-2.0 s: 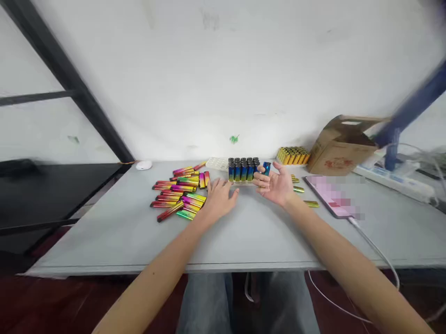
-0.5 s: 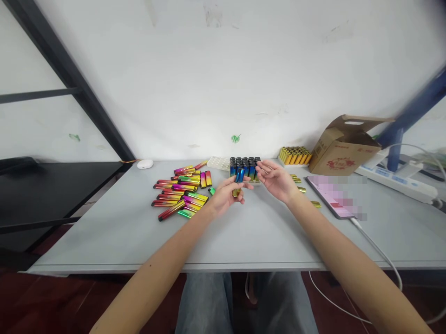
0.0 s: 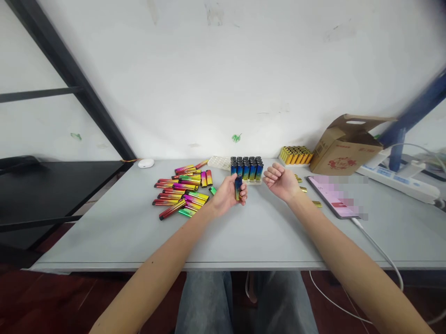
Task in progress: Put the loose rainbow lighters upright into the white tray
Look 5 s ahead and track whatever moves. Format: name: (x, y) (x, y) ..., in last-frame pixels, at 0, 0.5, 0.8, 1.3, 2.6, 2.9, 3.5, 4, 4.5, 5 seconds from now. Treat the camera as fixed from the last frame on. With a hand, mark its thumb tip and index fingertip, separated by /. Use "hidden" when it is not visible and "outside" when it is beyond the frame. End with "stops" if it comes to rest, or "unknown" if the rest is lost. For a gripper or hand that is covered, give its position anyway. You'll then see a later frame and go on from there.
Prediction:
blue-gold rainbow lighter: (238, 188) (237, 189) (237, 188) (239, 190) (229, 174) (229, 177) (234, 173) stops
blue-gold rainbow lighter: (295, 175) (295, 175) (295, 175) (295, 175) (295, 175) (295, 175) (295, 175) (295, 175) (277, 177) (277, 163)
left hand: (237, 173)/(241, 189) (238, 181)/(240, 189) (238, 180)/(241, 188) (240, 179)/(243, 188) (238, 175)/(238, 171) (235, 179)/(238, 173) (235, 176)/(233, 173) (234, 178)/(230, 170) (241, 185)/(245, 179) (246, 194)/(252, 191)
right hand: (271, 170)/(283, 173) (268, 170)/(281, 174) (268, 169)/(281, 174) (267, 169)/(281, 173) (267, 176)/(273, 173) (266, 175)/(273, 174) (273, 172)/(280, 170) (293, 165)/(285, 165) (275, 179)/(270, 176) (283, 157)/(283, 149)

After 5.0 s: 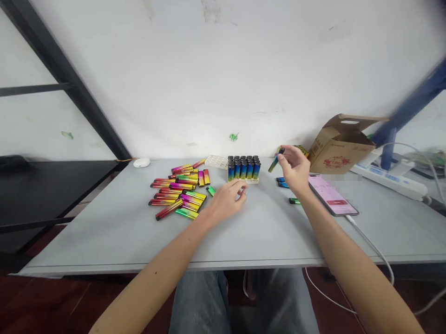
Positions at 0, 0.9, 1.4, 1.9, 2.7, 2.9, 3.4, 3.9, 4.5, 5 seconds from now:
blue-gold rainbow lighter: (276, 161) (245, 185) (244, 190) (241, 190) (239, 189) (238, 190) (236, 190) (238, 190) stops
left hand: (244, 193)/(249, 190) (256, 189)/(254, 191) (252, 189)/(250, 191) (239, 174)/(252, 191) (239, 177)/(243, 189) (237, 179)/(239, 189) (237, 182)/(239, 187) (239, 182)/(241, 188) (239, 181)/(242, 188) (243, 178)/(246, 186)
right hand: (280, 156)/(281, 148) (273, 159)/(251, 158) (275, 162)/(255, 155) (272, 169)/(263, 154) (267, 171)/(279, 173) (267, 170)/(280, 173) (267, 171)/(280, 173) (271, 168)/(277, 167) (281, 154)/(270, 160) (275, 156)/(267, 162)

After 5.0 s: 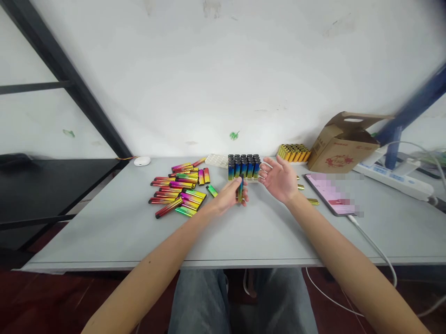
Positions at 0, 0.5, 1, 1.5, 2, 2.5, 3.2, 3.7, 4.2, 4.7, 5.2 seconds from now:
blue-gold rainbow lighter: (240, 189) (240, 186) (241, 184) (247, 168) (239, 172) stops
blue-gold rainbow lighter: (293, 178) (293, 178) (293, 178) (293, 178) (293, 178) (293, 178) (279, 177) (276, 176) (271, 173) (264, 179) (262, 179)
left hand: (242, 177)/(245, 185) (252, 185)/(251, 187) (253, 192)/(251, 187) (231, 175)/(229, 171) (223, 173)/(225, 171) (227, 179)/(226, 172) (228, 180)/(227, 174) (226, 178)/(226, 173) (226, 176)/(227, 173) (228, 177)/(228, 173) (228, 177)/(226, 170)
right hand: (275, 155)/(267, 161) (249, 177)/(246, 174) (244, 180)/(245, 174) (254, 165)/(257, 162) (245, 172)/(244, 169) (244, 177)/(238, 165) (284, 179)/(275, 173) unknown

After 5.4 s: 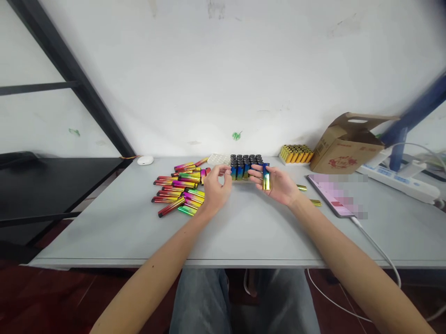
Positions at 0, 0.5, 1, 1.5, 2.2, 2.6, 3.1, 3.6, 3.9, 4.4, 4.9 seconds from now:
blue-gold rainbow lighter: (266, 177) (263, 174) (246, 183) (237, 178) (236, 184) (236, 186) (236, 185) (238, 186) (240, 186) (245, 184) (244, 183)
left hand: (229, 172)/(231, 170) (240, 172)/(252, 181) (249, 177)/(251, 192) (236, 167)/(246, 175) (235, 171)/(238, 184) (237, 176)/(239, 184) (236, 176)/(239, 182) (239, 176)/(241, 184) (239, 173)/(243, 183) (251, 181)/(253, 182) (252, 181)/(255, 183)
right hand: (263, 168)/(254, 166) (268, 164)/(252, 160) (259, 171)/(244, 170) (276, 158)/(255, 162) (278, 157)/(258, 162) (279, 157)/(259, 162) (279, 156)/(259, 162) (280, 156)/(260, 162) (288, 153)/(264, 159) (292, 152)/(262, 159) (261, 170)/(254, 168)

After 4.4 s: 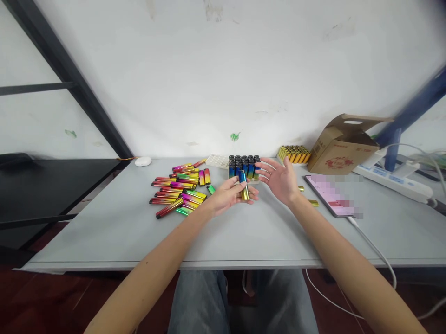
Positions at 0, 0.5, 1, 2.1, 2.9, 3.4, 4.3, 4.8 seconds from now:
blue-gold rainbow lighter: (243, 185) (243, 184) (246, 186) (247, 172) stops
blue-gold rainbow lighter: (300, 188) (300, 188) (300, 188) (300, 188) (300, 188) (288, 182) (247, 188) (230, 176)
left hand: (250, 182)/(251, 183) (251, 182)/(253, 184) (254, 189)/(255, 186) (231, 178)/(234, 179) (230, 178)/(233, 179) (231, 180)/(235, 181) (255, 191)/(252, 197) (237, 175)/(237, 176)
right hand: (290, 153)/(260, 160) (259, 171)/(252, 169) (250, 181)/(249, 179) (252, 173)/(250, 168) (262, 171)/(258, 161) (280, 185)/(283, 184) (258, 172)/(249, 172) (283, 156)/(256, 161)

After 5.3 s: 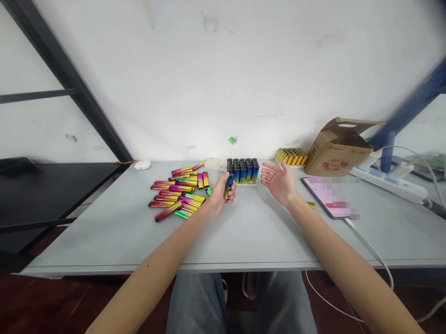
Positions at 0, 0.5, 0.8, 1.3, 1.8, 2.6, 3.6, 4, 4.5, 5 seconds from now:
blue-gold rainbow lighter: (229, 186) (227, 188) (227, 189) (229, 189) (231, 191) (240, 188) (253, 174) (251, 175) stops
left hand: (230, 172)/(231, 188) (229, 175)/(229, 188) (230, 178)/(230, 188) (231, 180)/(232, 188) (233, 180)/(235, 189) (251, 190)/(250, 191) (245, 196)/(243, 186) (244, 194)/(243, 184) (240, 189)/(241, 185) (239, 193)/(242, 193)
right hand: (282, 157)/(264, 165) (282, 159)/(270, 166) (282, 162)/(272, 166) (283, 163)/(273, 165) (282, 161)/(271, 165) (252, 179)/(250, 179) (257, 175)/(262, 168) (255, 175)/(258, 169) (254, 176)/(253, 170) (253, 175)/(252, 170)

